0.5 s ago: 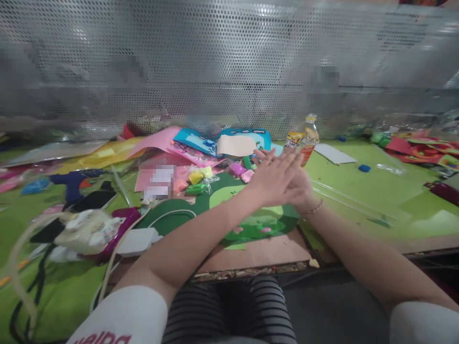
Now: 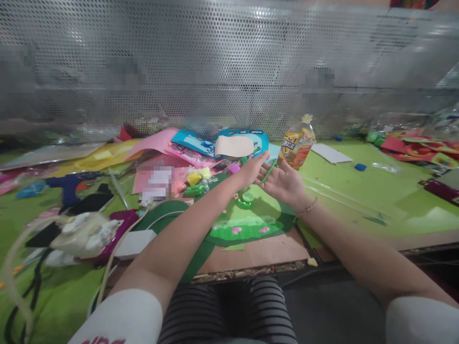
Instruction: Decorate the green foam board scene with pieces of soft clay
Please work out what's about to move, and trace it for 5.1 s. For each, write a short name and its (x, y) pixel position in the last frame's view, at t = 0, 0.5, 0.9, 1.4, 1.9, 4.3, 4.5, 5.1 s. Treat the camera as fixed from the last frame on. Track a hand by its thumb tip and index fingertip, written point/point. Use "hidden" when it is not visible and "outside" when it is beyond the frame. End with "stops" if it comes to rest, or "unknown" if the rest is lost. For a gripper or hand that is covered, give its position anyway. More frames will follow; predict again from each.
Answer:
left hand: (266, 156)/(272, 155) (264, 148)/(254, 140) (286, 158)/(279, 135) (276, 156)/(267, 136) (277, 157)/(269, 137) (291, 181)/(281, 181) (292, 179)/(279, 180) (268, 145)/(264, 161)
right hand: (280, 158)/(263, 160) (271, 165)/(254, 169) (274, 164)/(254, 157) (268, 166)/(249, 164) (268, 166)/(255, 161) unknown

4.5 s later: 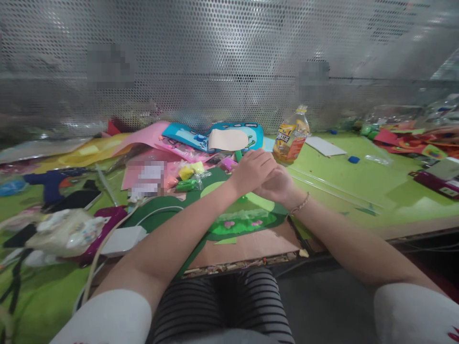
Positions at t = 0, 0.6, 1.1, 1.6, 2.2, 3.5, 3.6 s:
thin green clay strip: hidden (258, 158) (261, 177) (262, 184) (261, 186) (257, 186) (258, 186)
left hand: (284, 172)/(271, 174) (260, 137)/(256, 154) (261, 147)/(258, 164) (268, 162)/(260, 175) (267, 189)/(260, 185) (254, 185)/(257, 185) (252, 185)/(257, 185)

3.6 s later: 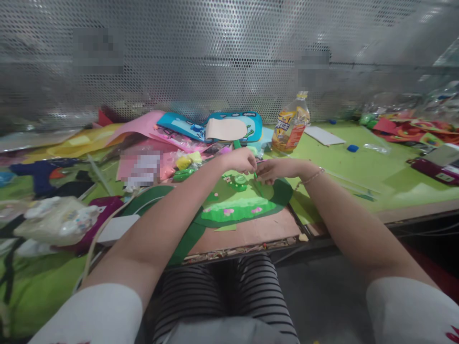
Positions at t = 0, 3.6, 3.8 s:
left hand: (251, 173)/(256, 174) (249, 165)/(244, 162) unknown
right hand: (257, 183)/(259, 184) (248, 171)/(248, 155) (249, 167)/(250, 153)

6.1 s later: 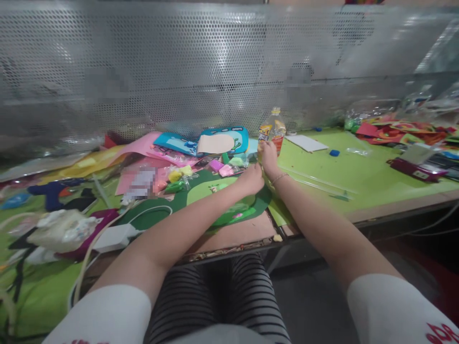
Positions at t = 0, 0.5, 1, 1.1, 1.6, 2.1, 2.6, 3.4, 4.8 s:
left hand: (265, 179)/(262, 170) (267, 185)/(264, 178) (266, 182)/(264, 175) (267, 186)/(265, 178) (270, 189)/(269, 182) (268, 181)/(266, 172) (265, 175)/(260, 167) (270, 187)/(269, 178) (239, 184)/(244, 172)

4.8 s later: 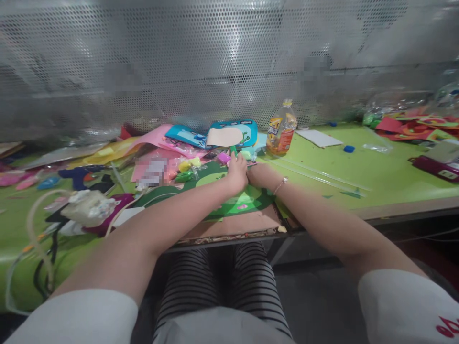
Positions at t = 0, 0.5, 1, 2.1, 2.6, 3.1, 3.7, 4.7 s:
green clay in clear wrapper: (185, 176) (185, 176) hidden (199, 165) (215, 158) (212, 164) stops
left hand: (246, 176)/(251, 165) (244, 168)/(243, 157) (219, 148)/(217, 141) (202, 172)/(199, 166) (219, 164)/(212, 155) (216, 168)/(211, 161) stops
right hand: (249, 176)/(250, 178) (251, 171)/(253, 173) (241, 171)/(241, 165) (242, 154)/(240, 153) (251, 172)/(252, 173) (251, 179)/(255, 182) (250, 178)/(256, 181) (248, 174)/(254, 177)

